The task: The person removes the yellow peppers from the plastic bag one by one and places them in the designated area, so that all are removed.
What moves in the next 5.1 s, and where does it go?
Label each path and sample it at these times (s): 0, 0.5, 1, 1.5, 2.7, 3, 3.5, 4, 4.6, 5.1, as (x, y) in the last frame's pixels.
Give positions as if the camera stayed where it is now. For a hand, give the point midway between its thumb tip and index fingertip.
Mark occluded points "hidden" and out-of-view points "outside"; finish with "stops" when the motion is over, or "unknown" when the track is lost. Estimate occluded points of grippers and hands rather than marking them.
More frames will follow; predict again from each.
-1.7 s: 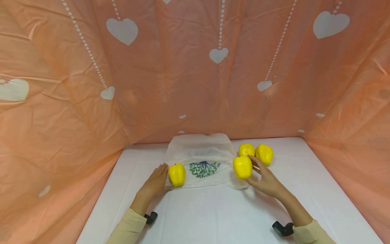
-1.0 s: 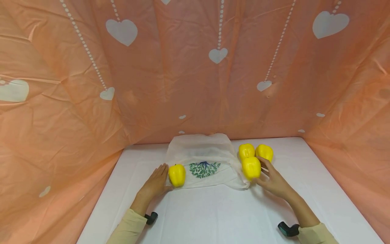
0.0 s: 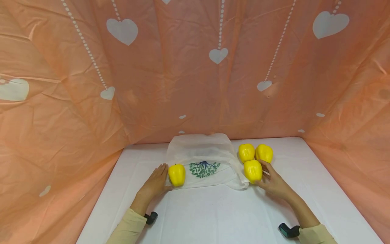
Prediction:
right hand: (253, 171) (253, 172) (253, 173) (253, 171) (239, 164) (233, 163) (221, 166) (211, 168) (201, 171) (192, 173)

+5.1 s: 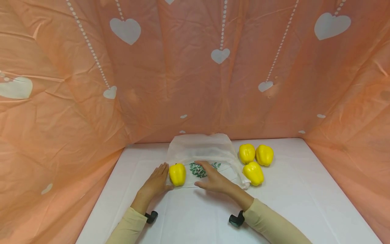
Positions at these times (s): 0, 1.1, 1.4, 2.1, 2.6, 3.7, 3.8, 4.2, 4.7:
yellow bell pepper: (177, 174) (177, 174) (177, 174) (177, 174) (178, 173) (190, 168) (192, 168) (199, 166) (207, 165)
right hand: (193, 173) (181, 174) (179, 174) (178, 174) (178, 173) (192, 168) (193, 168) (200, 167) (209, 165)

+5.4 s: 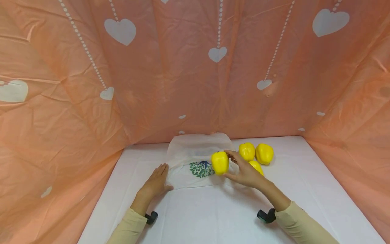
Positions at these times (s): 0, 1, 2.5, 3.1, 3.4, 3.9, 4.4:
yellow bell pepper: (220, 163) (240, 160) (267, 161) (271, 165) (272, 168) (271, 171) (270, 171)
right hand: (222, 163) (242, 161) (269, 162) (274, 165) (275, 168) (273, 171) (272, 171)

